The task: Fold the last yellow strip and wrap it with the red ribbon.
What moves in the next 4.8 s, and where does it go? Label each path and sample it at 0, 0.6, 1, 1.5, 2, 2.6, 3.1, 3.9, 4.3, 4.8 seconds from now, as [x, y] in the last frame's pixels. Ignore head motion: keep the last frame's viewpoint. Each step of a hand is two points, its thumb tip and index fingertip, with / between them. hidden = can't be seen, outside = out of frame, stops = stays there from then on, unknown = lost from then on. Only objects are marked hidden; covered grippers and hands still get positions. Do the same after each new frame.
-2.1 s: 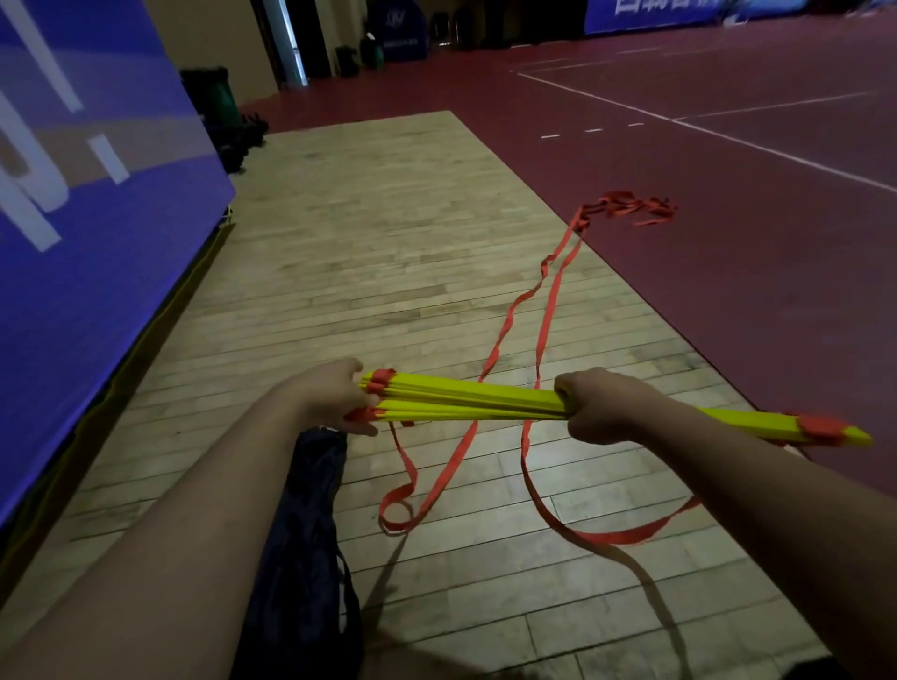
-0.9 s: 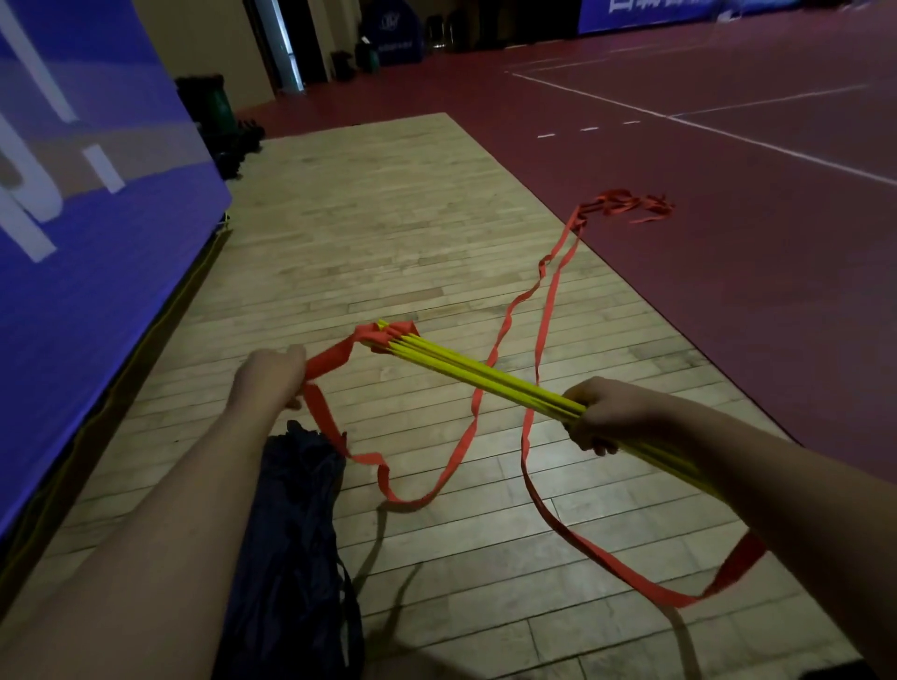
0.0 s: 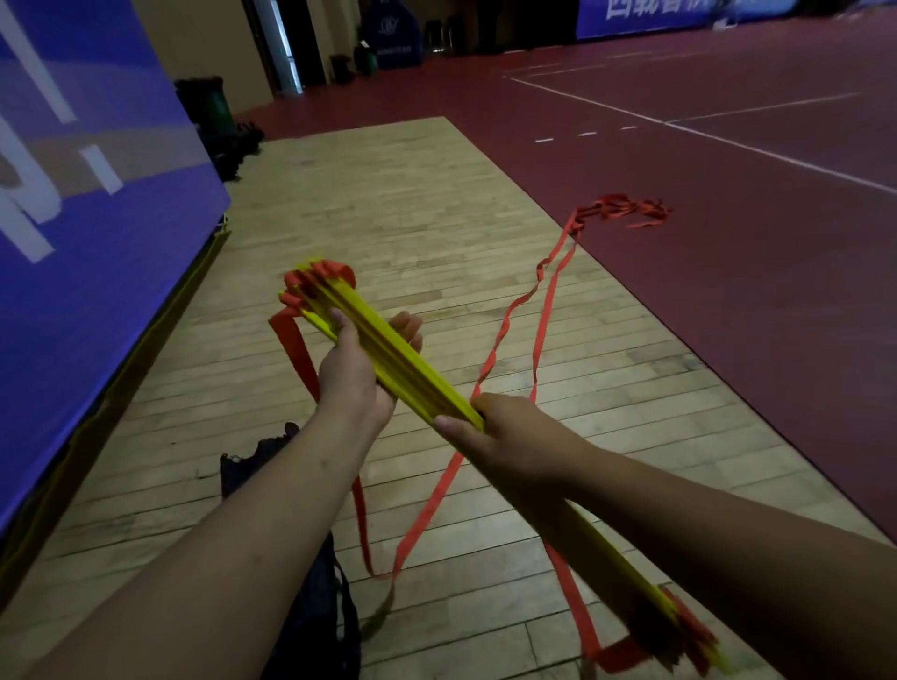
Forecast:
bundle of yellow strips with attached red ribbon (agility ladder): [469, 428] [459, 411] [458, 414] [471, 426] [471, 375] [452, 317] [574, 281] [547, 417] [585, 486] [564, 439]
left hand: [337, 304]/[394, 320] [371, 275]/[383, 309] [379, 277]/[382, 283] [312, 245]/[310, 252] [460, 298]/[480, 330] [447, 305]/[483, 345] [581, 425]/[558, 409] [434, 403]/[453, 368] [451, 429]/[480, 389] [438, 422]/[462, 349]
right hand: [431, 419]/[464, 436] [456, 428]/[466, 415] [441, 424]/[432, 432] [452, 463]/[482, 472] [436, 379]/[436, 414] [458, 361]/[463, 367] [522, 306]/[529, 314] [485, 354]/[512, 356] [505, 478]/[498, 473] [494, 451]/[503, 441]

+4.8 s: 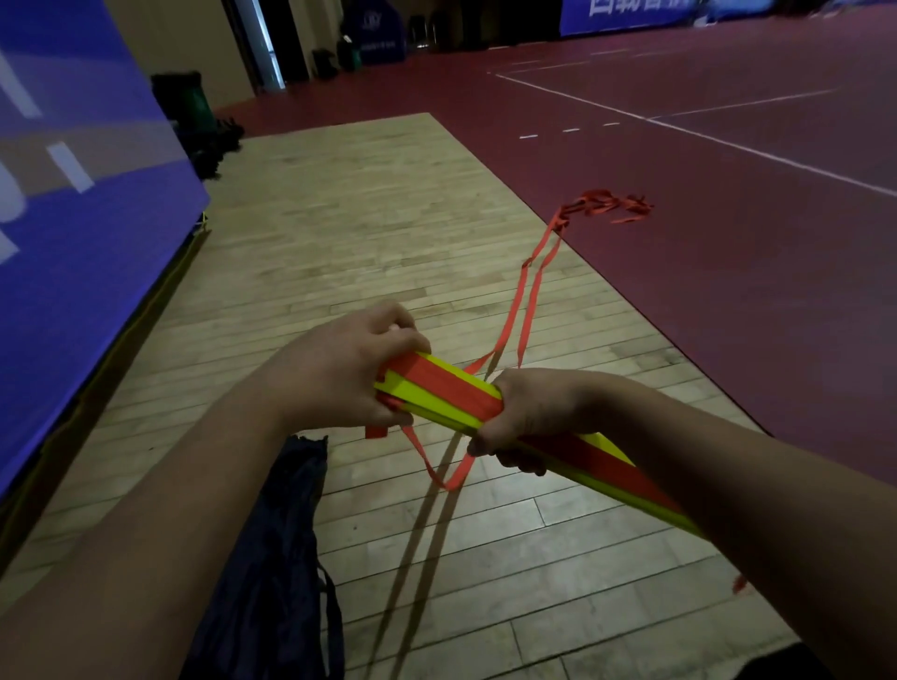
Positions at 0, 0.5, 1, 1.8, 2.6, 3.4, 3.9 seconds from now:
bundle of yellow strips with attached red ribbon (agility ladder): [540, 437] [520, 428] [517, 424] [485, 419] [468, 398] [448, 393] [455, 403]
left hand: [412, 423]/[436, 348] [406, 378]/[418, 370] [442, 327]/[439, 358] [428, 299]/[420, 328] [355, 276]/[365, 313] [347, 269]/[350, 293] [350, 276]/[352, 322]
right hand: [470, 451]/[479, 441] [471, 444]/[479, 436] [446, 416]/[462, 411] [443, 411]/[452, 375] [431, 411]/[448, 403] [422, 416]/[437, 403] [415, 392]/[431, 395]

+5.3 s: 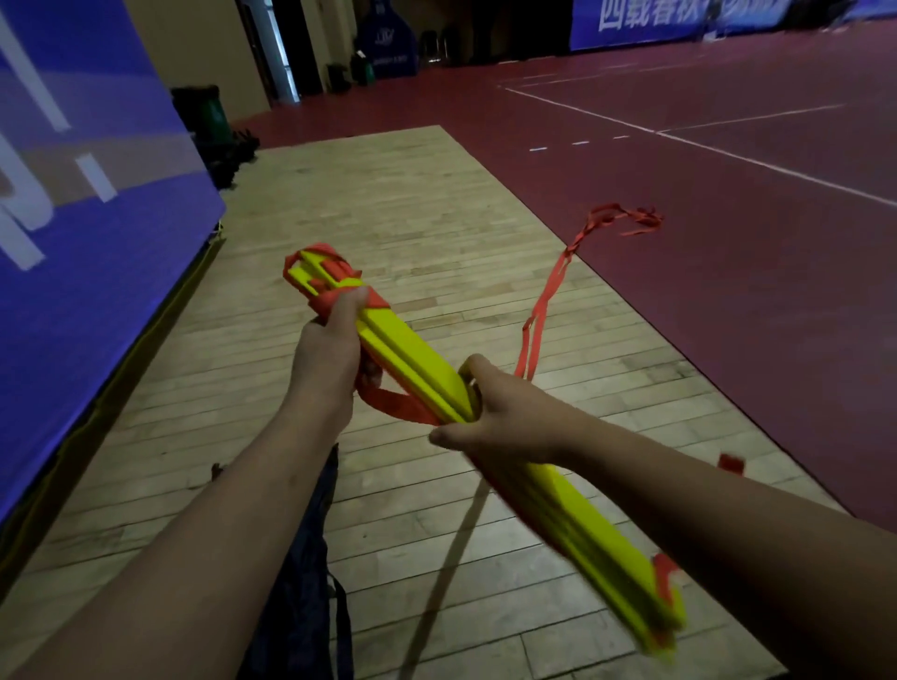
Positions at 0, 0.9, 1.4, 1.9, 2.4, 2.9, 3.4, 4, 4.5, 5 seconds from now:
bundle of yellow strips with attached red ribbon (agility ladder): [462, 414] [466, 399] [447, 402] [468, 411] [483, 407] [473, 400] [443, 394] [478, 418] [438, 398] [475, 400]
left hand: [363, 286]/[371, 325] [395, 283]/[398, 329] [357, 269]/[393, 295] [435, 313]/[420, 342] [397, 296]/[410, 375] [408, 313]/[422, 331] [388, 285]/[391, 318] [410, 324]/[408, 371] [377, 288]/[400, 316] [419, 318]/[413, 364]
right hand: [428, 432]/[452, 397] [445, 413]/[456, 399] [441, 396]/[421, 415] [444, 436]/[448, 427] [425, 391]/[450, 403] [444, 416]/[442, 401] [411, 384]/[419, 397] [436, 401]/[441, 388] [406, 431]/[415, 423] [447, 423]/[475, 388]

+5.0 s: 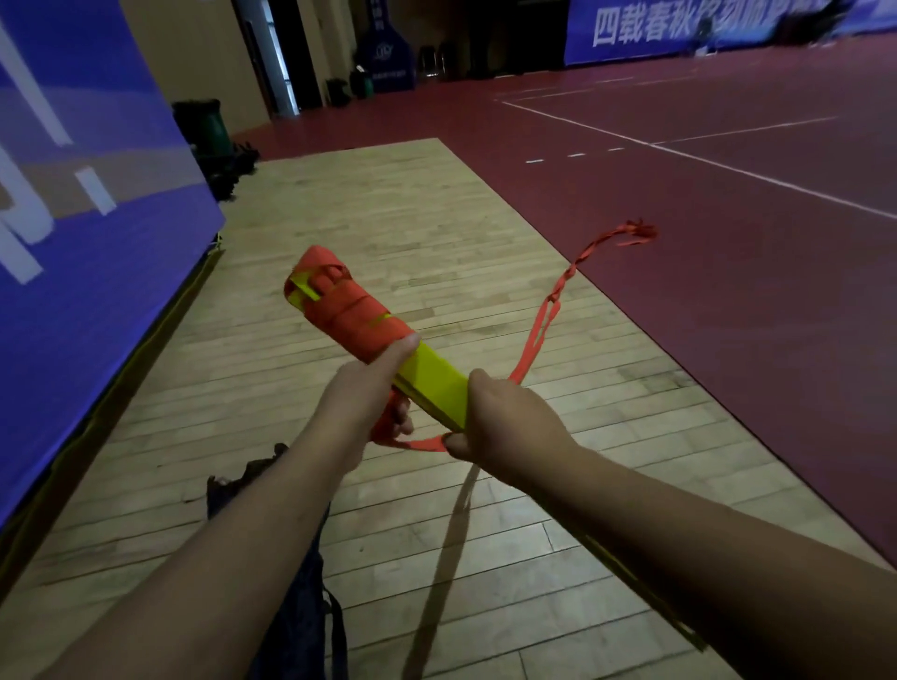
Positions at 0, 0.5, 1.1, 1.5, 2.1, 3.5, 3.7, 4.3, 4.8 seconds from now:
bundle of yellow strips with attached red ribbon (agility ladder): [469, 414] [429, 423] [438, 419] [445, 415] [467, 401] [445, 405] [461, 402] [423, 409] [449, 387]
left hand: [413, 332]/[408, 377] [358, 296]/[366, 344] [376, 313]/[378, 356] [367, 306]/[384, 360] [389, 324]/[402, 389] [387, 315]/[407, 333] [405, 326]/[419, 389] [359, 310]/[391, 338] [387, 311]/[402, 378]
right hand: [442, 436]/[469, 401] [405, 436]/[387, 461] [413, 412]/[427, 421] [431, 426]/[426, 423] [457, 415]/[475, 401] [458, 419]/[451, 439] [458, 437]/[458, 418] [429, 413]/[427, 442] [449, 430]/[468, 414]

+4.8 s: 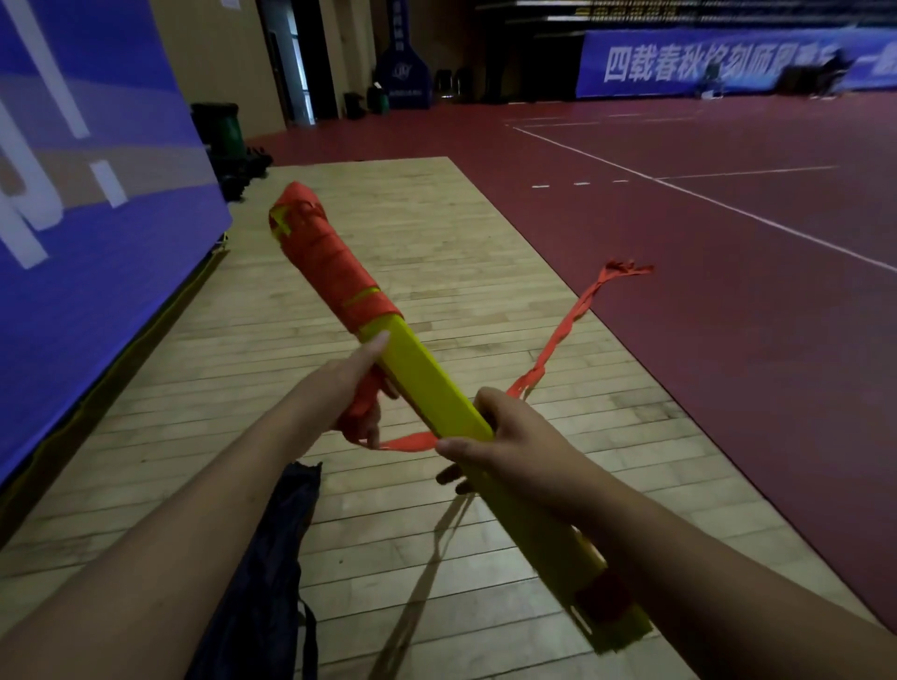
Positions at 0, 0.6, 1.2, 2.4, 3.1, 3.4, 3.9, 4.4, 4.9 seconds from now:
bundle of yellow strips with attached red ribbon (agility ladder): [442, 402] [404, 420] [439, 415] [403, 413] [431, 390] [402, 402] [430, 393] [398, 400] [429, 387]
left hand: [387, 324]/[397, 390] [348, 310]/[387, 338] [416, 346]/[414, 385] [366, 319]/[396, 351] [425, 341]/[415, 389] [379, 319]/[391, 365] [392, 327]/[401, 390] [367, 315]/[395, 341] [418, 335]/[414, 393]
right hand: [439, 445]/[458, 431] [414, 434]/[397, 480] [437, 448]/[455, 429] [417, 419]/[411, 454] [437, 438]/[457, 418] [403, 469]/[433, 432] [421, 453]/[433, 429] [412, 435]/[422, 437] [434, 451]/[455, 428]

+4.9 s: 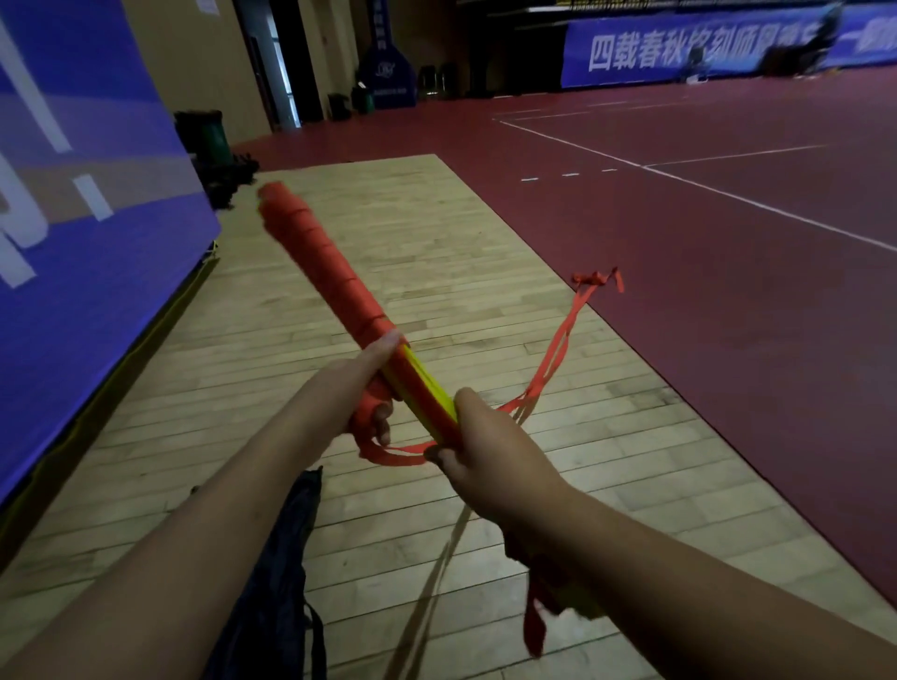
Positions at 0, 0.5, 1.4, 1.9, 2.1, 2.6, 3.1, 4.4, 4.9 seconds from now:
bundle of yellow strips with attached red ribbon (agility ladder): [418, 386] [385, 402] [378, 395] [397, 355] [378, 364] [388, 344] [368, 358] [360, 373] [398, 344]
left hand: [404, 334]/[405, 391] [358, 318]/[384, 345] [367, 330]/[401, 365] [403, 324]/[413, 386] [390, 336]/[407, 372] [362, 308]/[412, 392] [389, 325]/[407, 375] [374, 356]/[387, 367] [408, 335]/[407, 383]
right hand: [426, 449]/[446, 425] [391, 468]/[397, 472] [383, 465]/[386, 471] [435, 446]/[453, 423] [420, 452]/[444, 415] [415, 407]/[441, 427] [418, 461]/[433, 429] [373, 462]/[387, 458] [411, 419]/[447, 410]

